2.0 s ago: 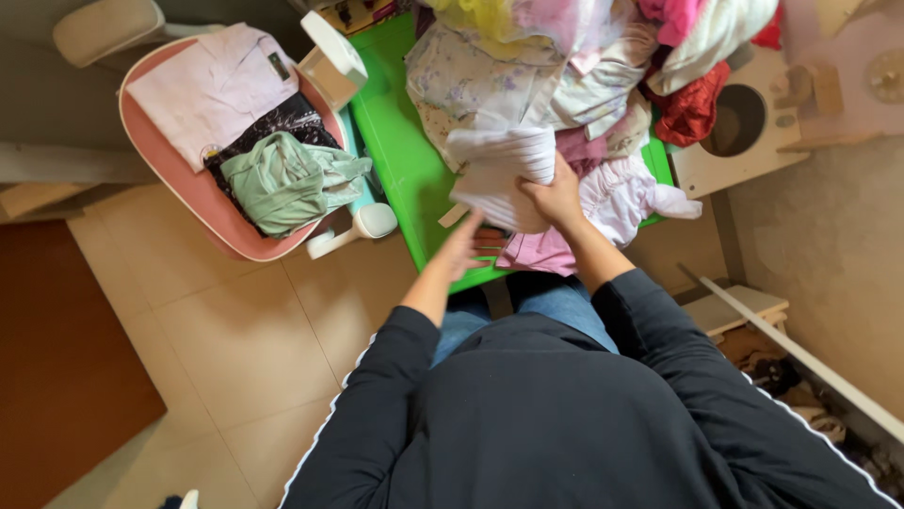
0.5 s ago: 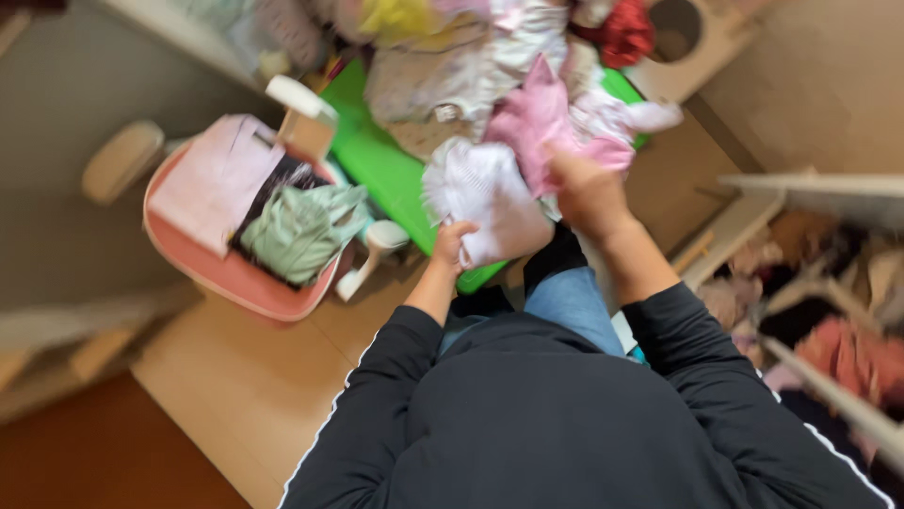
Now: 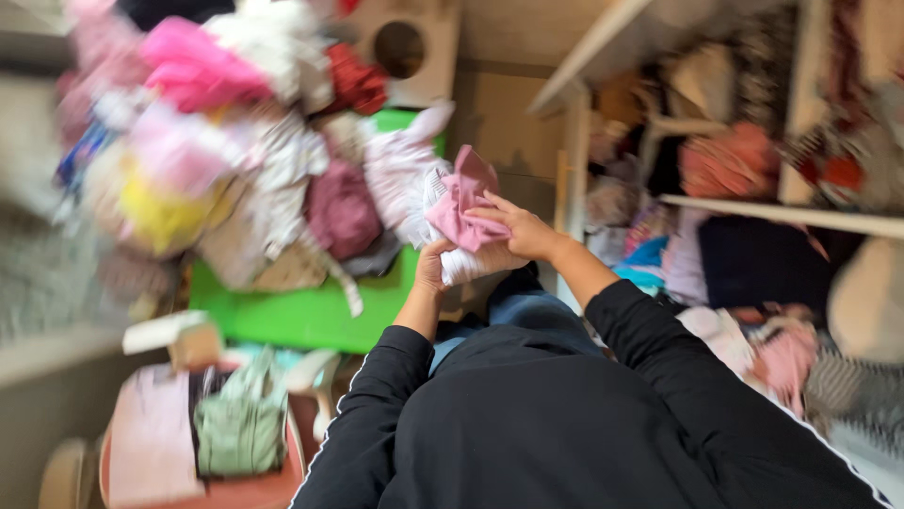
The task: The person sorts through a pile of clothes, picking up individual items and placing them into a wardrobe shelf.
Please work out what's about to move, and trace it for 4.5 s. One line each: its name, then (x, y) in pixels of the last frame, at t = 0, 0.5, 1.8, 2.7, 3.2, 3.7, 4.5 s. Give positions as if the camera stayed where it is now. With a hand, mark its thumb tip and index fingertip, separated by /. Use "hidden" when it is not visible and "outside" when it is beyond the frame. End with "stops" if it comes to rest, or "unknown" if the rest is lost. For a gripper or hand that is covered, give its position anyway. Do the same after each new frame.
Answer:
white ribbed frilly garment: (466, 254) (590, 189) (502, 199) (351, 269) (319, 267) (369, 331) (343, 352)
small pink garment: (466, 201) (671, 158) (752, 148) hidden hidden hidden hidden
pale pink blouse: (403, 173) (403, 173) (403, 173) (409, 168) (311, 135) (311, 307) (299, 331)
dark mauve garment: (343, 209) (343, 209) (343, 209) (343, 209) (343, 209) (343, 209) (332, 187)
left hand: (450, 243)/(458, 219) (582, 198)/(585, 185) (494, 218)/(494, 199) (358, 291)/(353, 282) (326, 291)/(320, 277) (319, 338)/(328, 320) (292, 373)/(295, 356)
right hand: (509, 237)/(468, 214) (680, 159)/(679, 143) (531, 199)/(532, 189) (384, 195)/(406, 146) (314, 133)/(292, 112) (346, 281)/(317, 300) (339, 196)/(342, 189)

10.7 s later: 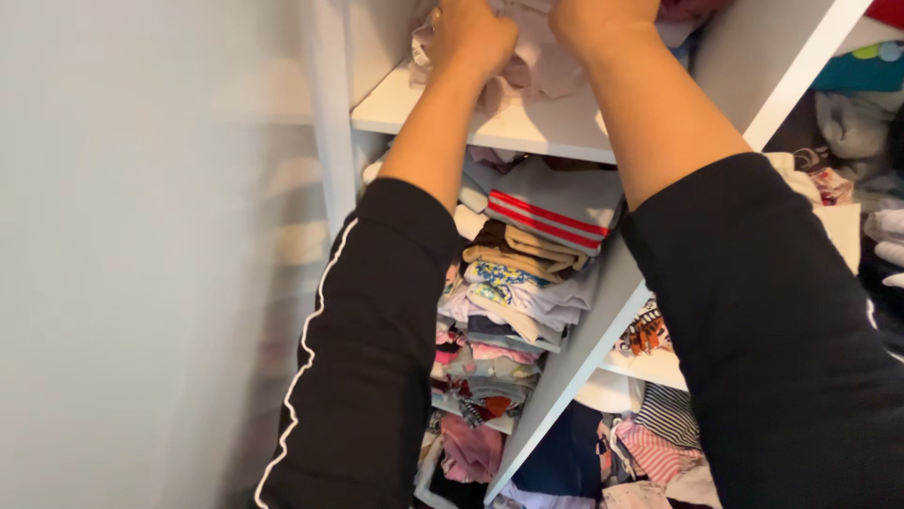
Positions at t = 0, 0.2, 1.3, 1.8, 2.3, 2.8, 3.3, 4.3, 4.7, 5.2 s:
pale pink blouse: (525, 54) (495, 45) hidden hidden hidden hidden hidden hidden hidden hidden
left hand: (498, 27)/outside (472, 67)/(450, 21) outside outside outside outside outside outside outside outside

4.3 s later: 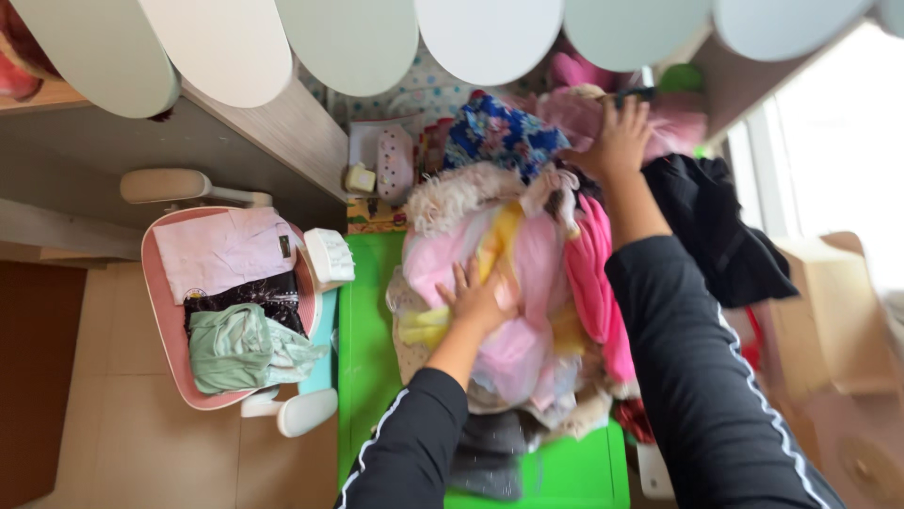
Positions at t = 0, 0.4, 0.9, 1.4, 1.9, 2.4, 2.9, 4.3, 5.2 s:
pink and yellow tulle dress: (494, 283) (485, 281) (470, 272) (428, 284) (419, 273) (427, 284) (441, 255) (432, 231) (443, 231)
dusty pink sheer garment: (621, 124) (590, 146) (558, 189) (523, 214) (536, 206) (536, 274) (547, 320) (522, 347) (463, 399)
blue floral and magenta garment: (501, 134) (501, 134) (501, 134) (501, 134) (474, 134) (540, 141) (463, 365) (421, 360) (421, 360)
light pink T-shirt: hidden hidden hidden hidden (507, 144) (507, 144) (507, 144) (500, 142) (597, 109)
light blue striped garment: hidden hidden hidden hidden (551, 151) (551, 151) (551, 151) (551, 151) (525, 153)
left hand: (523, 314)/(501, 263) (512, 310)/(499, 272) (489, 292)/(482, 262) (498, 284)/(490, 253) (487, 309)/(489, 255) (493, 294)/(492, 267) (415, 368)/(395, 319) (489, 273)/(471, 220) (479, 251)/(470, 223)
right hand: (561, 158)/(603, 106) (544, 186)/(558, 172) (543, 269)/(544, 241) (504, 326)/(501, 297) (458, 178)/(474, 161) (520, 203)/(534, 190) (462, 397)/(450, 377) (495, 174)/(532, 137) (587, 138)/(590, 132)

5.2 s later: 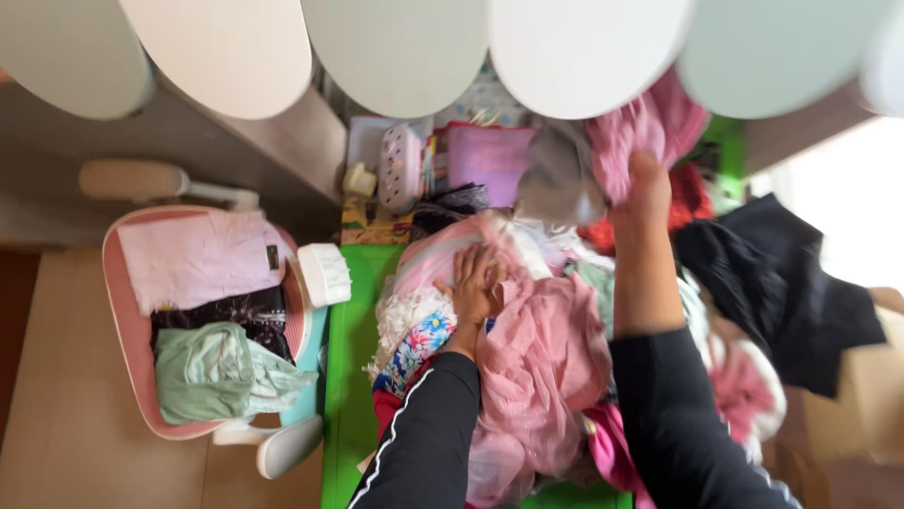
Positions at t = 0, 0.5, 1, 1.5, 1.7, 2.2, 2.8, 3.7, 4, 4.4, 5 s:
pink and yellow tulle dress: (459, 254) (451, 289) stops
light pink T-shirt: (643, 134) (584, 409) (541, 459) outside outside outside (462, 444) (550, 428) outside (518, 471) (529, 388)
light blue striped garment: (558, 177) (497, 411) (512, 465) outside stops
left hand: (497, 278)/(489, 246) (485, 385)/(494, 350) (477, 467)/(477, 424) (322, 449)/(339, 404) (273, 493)/(292, 436) (345, 466)/(344, 446) (434, 400)/(441, 357) unknown
right hand: (630, 166)/(632, 159) (563, 459)/(591, 439) (552, 496)/(584, 463) outside outside outside (526, 478)/(553, 456) outside outside outside (643, 437)/(658, 430)

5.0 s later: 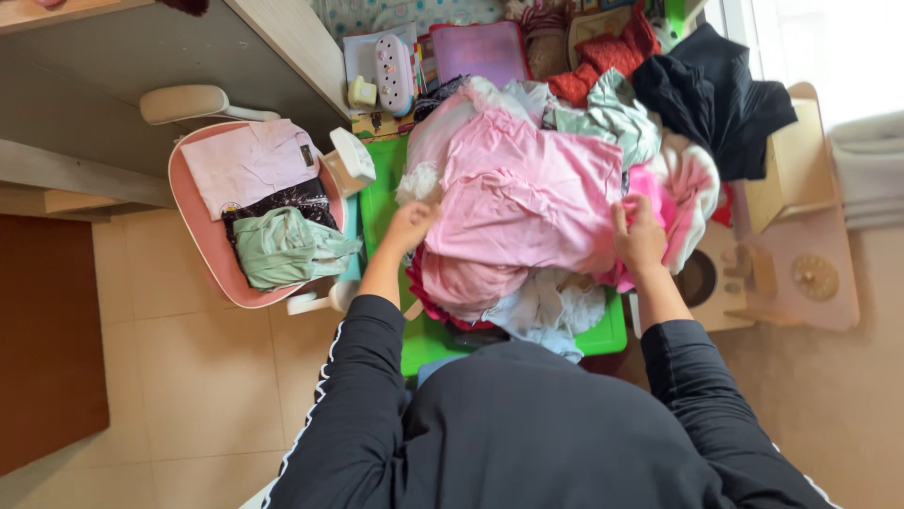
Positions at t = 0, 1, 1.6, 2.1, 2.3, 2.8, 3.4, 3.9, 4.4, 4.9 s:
light pink T-shirt: (530, 195) (525, 211) (531, 229) (471, 209) (476, 260) outside outside outside outside hidden
left hand: (440, 212)/(433, 216) (432, 190)/(447, 170) (535, 281)/(541, 218) (448, 244)/(469, 230) (452, 286)/(481, 283) (574, 464)/(597, 505) outside outside outside outside
right hand: (615, 205)/(626, 200) (608, 245)/(610, 219) (595, 232)/(599, 223) (516, 223)/(522, 221) (490, 274)/(485, 263) outside outside outside outside unknown

